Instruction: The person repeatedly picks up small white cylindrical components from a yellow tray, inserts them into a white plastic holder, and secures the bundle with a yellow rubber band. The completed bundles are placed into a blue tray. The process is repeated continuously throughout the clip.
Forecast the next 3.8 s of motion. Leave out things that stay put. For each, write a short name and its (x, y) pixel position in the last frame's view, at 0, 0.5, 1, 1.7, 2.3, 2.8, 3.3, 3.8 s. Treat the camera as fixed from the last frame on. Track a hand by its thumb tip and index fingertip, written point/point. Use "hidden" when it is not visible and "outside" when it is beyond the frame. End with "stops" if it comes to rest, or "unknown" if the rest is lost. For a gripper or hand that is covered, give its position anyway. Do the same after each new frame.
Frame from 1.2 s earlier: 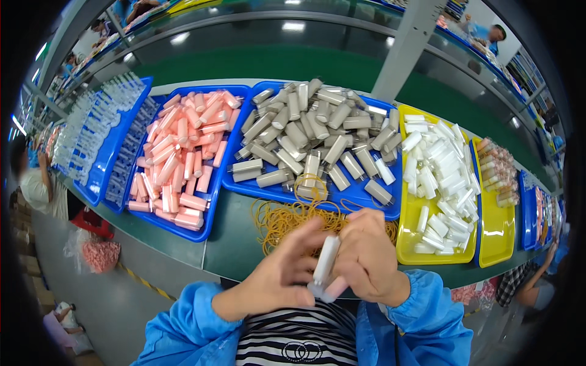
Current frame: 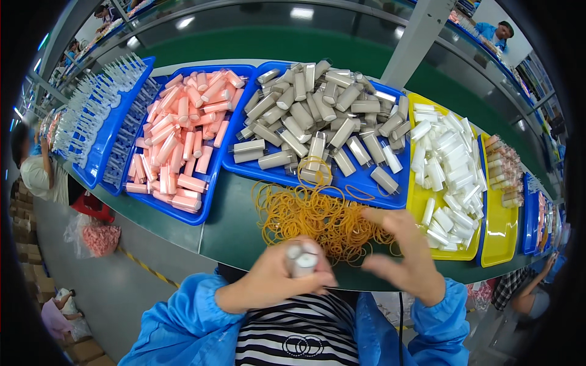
bundle of three tubes on a holder: (301, 259) (272, 242) (276, 229) (328, 215) (343, 243) (339, 230) (354, 245) (361, 251)
yellow rubber band: hidden hidden (330, 195) (355, 196) (364, 211) (326, 238) (359, 247) (362, 254)
left hand: (329, 276)/(321, 267) (299, 252)/(285, 242) (309, 229)/(292, 217) (347, 238)/(343, 215) (367, 252)/(357, 175) (365, 250)/(358, 177) (350, 253)/(361, 219) (358, 264)/(367, 229)
right hand: (357, 267)/(369, 218) (363, 236)/(373, 224) (350, 208)/(357, 201) (362, 249)/(364, 199) (391, 204)/(404, 149) (334, 263)/(348, 212) (341, 259)/(359, 212) (341, 267)/(370, 226)

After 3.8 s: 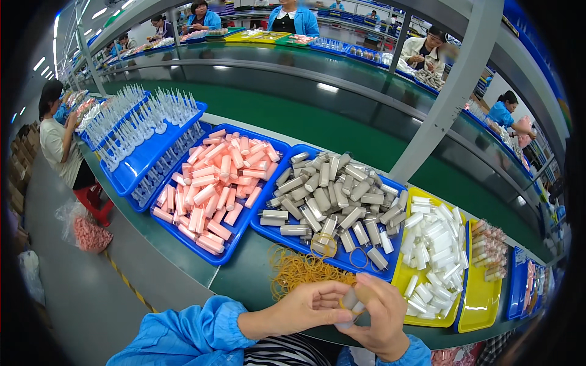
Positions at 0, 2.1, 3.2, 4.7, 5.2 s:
white plastic pronged holder: hidden hidden (335, 308) (323, 310) (316, 295)
white plastic tube: hidden hidden (406, 275) (339, 312) (327, 291)
left hand: (347, 316)/(357, 292) (165, 127)/(167, 121) (316, 324)/(322, 315) (312, 323)/(312, 309) (308, 312)/(316, 302)
right hand: (332, 318)/(360, 287) (476, 279)/(485, 273) (416, 272)/(418, 252) (349, 312)/(352, 293) (378, 267)/(382, 255)

